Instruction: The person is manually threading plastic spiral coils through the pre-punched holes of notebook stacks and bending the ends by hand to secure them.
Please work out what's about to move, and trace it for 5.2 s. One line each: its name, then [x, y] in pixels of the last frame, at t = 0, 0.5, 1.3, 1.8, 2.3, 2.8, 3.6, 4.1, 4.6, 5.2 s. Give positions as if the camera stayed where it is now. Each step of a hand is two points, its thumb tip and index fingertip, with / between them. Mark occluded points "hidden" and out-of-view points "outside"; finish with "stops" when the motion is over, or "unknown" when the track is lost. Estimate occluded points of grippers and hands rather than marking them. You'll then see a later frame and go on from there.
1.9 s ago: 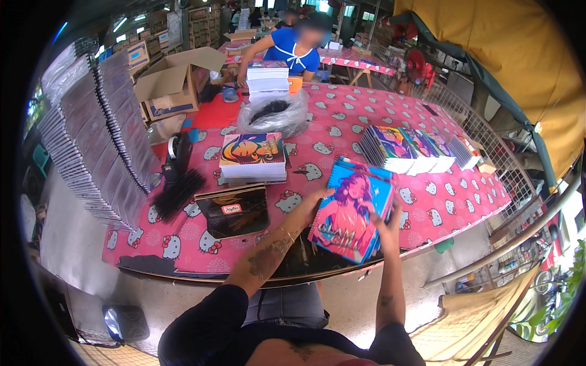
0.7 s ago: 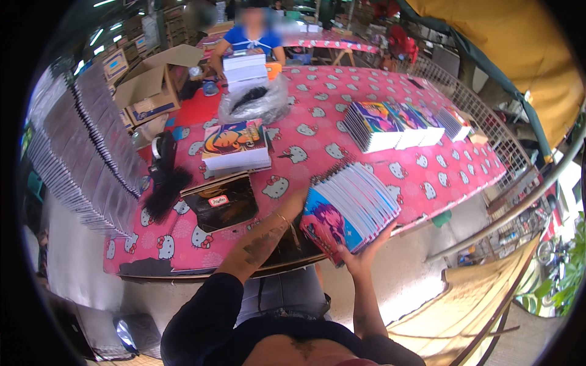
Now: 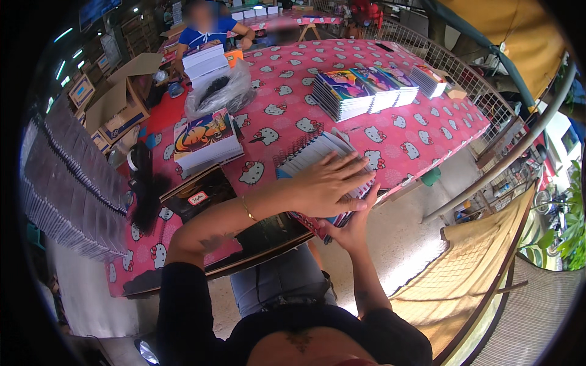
stack of blue and pink Glam Girl spiral notebooks: [322, 178] [329, 191] [324, 184] [323, 182] [323, 184] [321, 183] [322, 188] [322, 187] [324, 186] [324, 160]
left hand: [361, 208]/[366, 168] [355, 174]/[355, 142] [311, 124]/[324, 129] [318, 119]/[324, 121] [303, 133]/[332, 153] [294, 144]/[321, 158] [359, 194]/[372, 173] [368, 194]/[375, 168] [285, 138]/[311, 143] [299, 147]/[304, 146]
right hand: [317, 223]/[376, 184] [317, 223]/[376, 184] [320, 222]/[377, 184] [319, 224]/[378, 185] [319, 223]/[377, 186] [316, 223]/[376, 186] [316, 227]/[379, 188] [318, 224]/[379, 187] [322, 220]/[380, 186] [347, 136]/[335, 138]

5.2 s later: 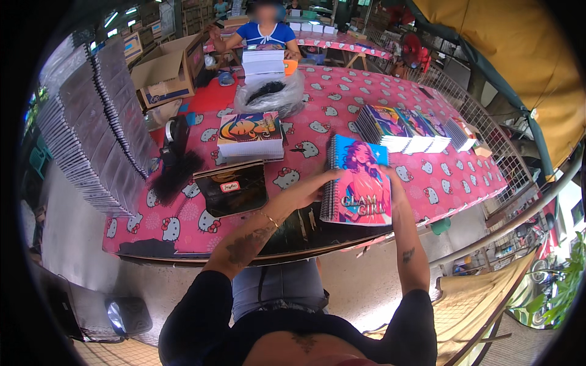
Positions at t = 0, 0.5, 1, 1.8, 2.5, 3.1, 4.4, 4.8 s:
stack of blue and pink Glam Girl spiral notebooks: [358, 183] [345, 174] stops
stack of unbound notebooks with orange illustrated covers: [251, 142] [251, 142] [251, 142] [251, 142] [253, 142] [246, 149] [238, 152] [238, 152]
notebook with orange illustrated front and blue back: [250, 127] [250, 127] [250, 127] [250, 127] [252, 128] [244, 135] [287, 183] [289, 184]
left hand: [340, 166]/[341, 166] [326, 162]/[328, 165] [337, 168]/[331, 165] [326, 179]/[315, 156] [232, 125]/[233, 125] [222, 145]/[228, 147] [264, 168]/[268, 161] [263, 173]/[270, 165]
right hand: [382, 167]/[370, 166] [358, 148]/[349, 158] [361, 157]/[353, 160] [375, 141]/[379, 138] [286, 180]/[283, 163] [274, 138]/[276, 141] [305, 199]/[305, 189] [302, 199]/[301, 191]

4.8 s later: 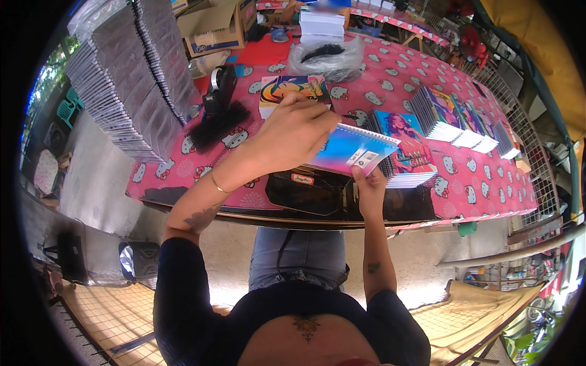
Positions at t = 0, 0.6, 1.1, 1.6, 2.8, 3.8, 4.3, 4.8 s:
notebook with orange illustrated front and blue back: [346, 149] [309, 161] [318, 161] [307, 161] [307, 162] [311, 171] [316, 172] [326, 175]
black plastic spiral coil: hidden hidden [225, 134] [244, 153] [270, 152] hidden hidden [264, 156]
left hand: [324, 131]/[333, 124] [279, 162]/[265, 144] [239, 138]/[235, 134] [253, 159]/[254, 146] [285, 163]/[280, 137] [310, 190]/[302, 152] [317, 181]/[313, 143] [324, 179]/[324, 139]
right hand: [354, 167]/[353, 159] [331, 170]/[344, 152] [343, 170]/[356, 153] [322, 173]/[338, 146] [296, 158]/[294, 154] [316, 171]/[313, 162] [326, 177]/[327, 171] [339, 182]/[349, 164]

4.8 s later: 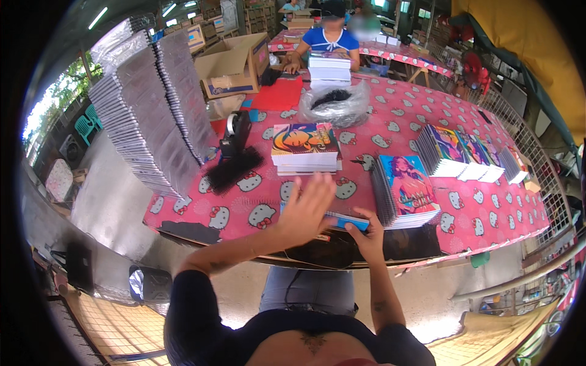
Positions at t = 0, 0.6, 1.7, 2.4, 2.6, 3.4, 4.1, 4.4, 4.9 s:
notebook with orange illustrated front and blue back: [331, 221] [309, 215] [314, 215] [413, 185] stops
notebook with orange illustrated front and blue back: [305, 139] [305, 139] [305, 139] [315, 137] [307, 139] [350, 204] [343, 215] [323, 218] [329, 219]
black plastic spiral coil: [275, 203] [308, 207] [319, 209] [387, 186] [385, 184] [377, 184] stops
left hand: [331, 223]/[331, 186] [331, 263]/[338, 229] [335, 223]/[338, 217] [309, 148]/[311, 136] [302, 157]/[305, 147] [329, 193]/[339, 182] [323, 215]/[329, 197] [316, 222]/[310, 193] [293, 215]/[278, 191]
right hand: [345, 226]/[354, 209] [335, 229]/[333, 219] [349, 220]/[349, 215] [434, 186]/[437, 176] [431, 190]/[434, 177] [350, 224]/[352, 215] [346, 230]/[352, 214] [336, 230]/[345, 210] [350, 225]/[355, 219]

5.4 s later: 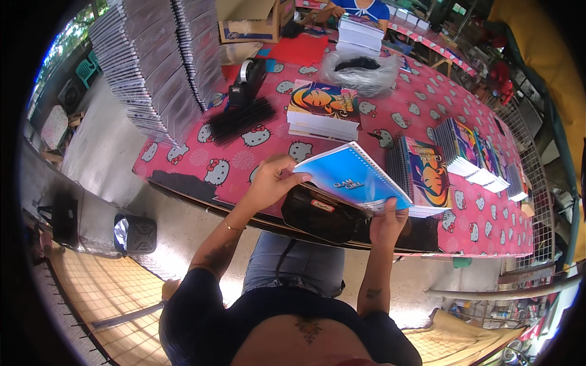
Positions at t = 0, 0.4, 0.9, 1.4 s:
notebook with orange illustrated front and blue back: [353, 178] [337, 192] [336, 193] [359, 175]
left hand: [303, 180]/[300, 169] [322, 202]/[330, 172] [307, 184]/[297, 158] [317, 188]/[322, 172]
right hand: [393, 201]/[393, 194] [353, 204]/[365, 190] [360, 204]/[363, 201] [403, 200]/[401, 190]

